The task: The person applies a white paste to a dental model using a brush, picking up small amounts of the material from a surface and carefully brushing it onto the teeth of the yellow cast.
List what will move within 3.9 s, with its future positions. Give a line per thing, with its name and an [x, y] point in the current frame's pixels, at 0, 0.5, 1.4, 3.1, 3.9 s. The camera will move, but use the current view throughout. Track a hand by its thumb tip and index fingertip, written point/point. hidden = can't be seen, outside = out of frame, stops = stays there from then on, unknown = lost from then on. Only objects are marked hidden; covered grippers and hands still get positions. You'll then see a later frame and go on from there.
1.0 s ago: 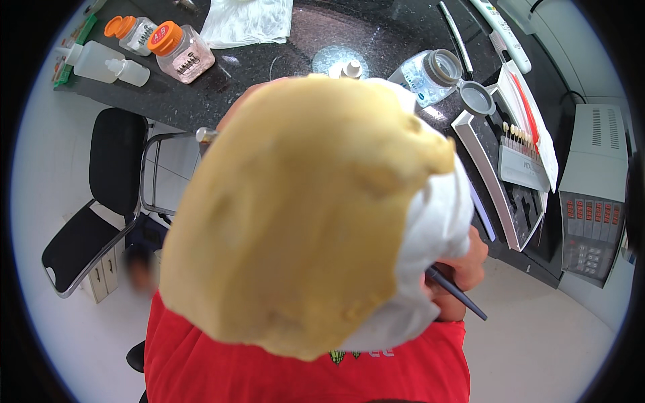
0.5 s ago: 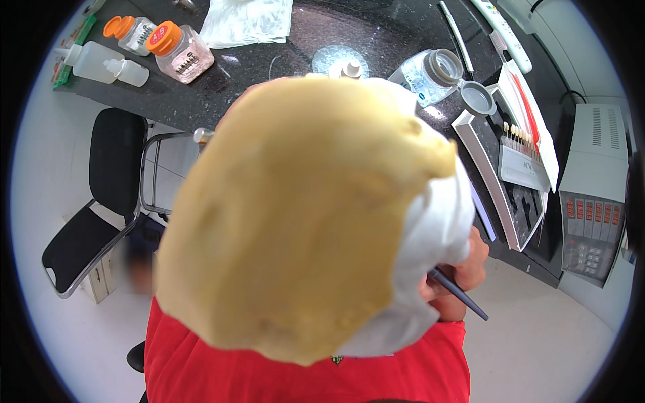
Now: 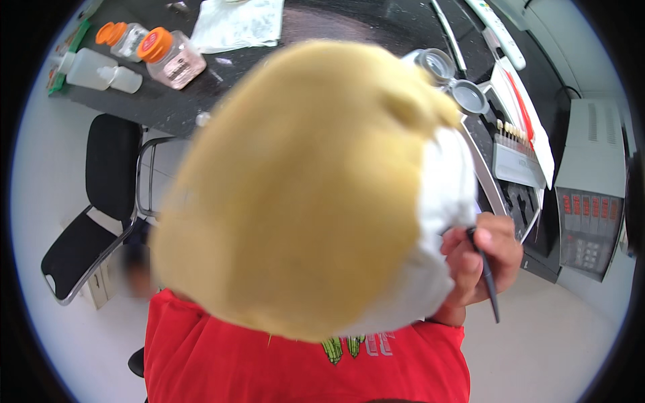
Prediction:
yellow and white dental model on brass articulator: [312, 191] [255, 86] [331, 101] [410, 125] [410, 122]
dark blue-handled brush: [483, 262] [491, 257] [480, 243] [447, 265] [448, 265]
left hand: [318, 190]/[282, 100] [323, 185]/[297, 91] [317, 205]/[317, 113] [310, 206]/[306, 115] [319, 209]/[308, 112]
right hand: [467, 257]/[477, 233] [475, 234]/[482, 235] [463, 257]/[475, 233] [406, 235]/[414, 226] [405, 233]/[417, 225]

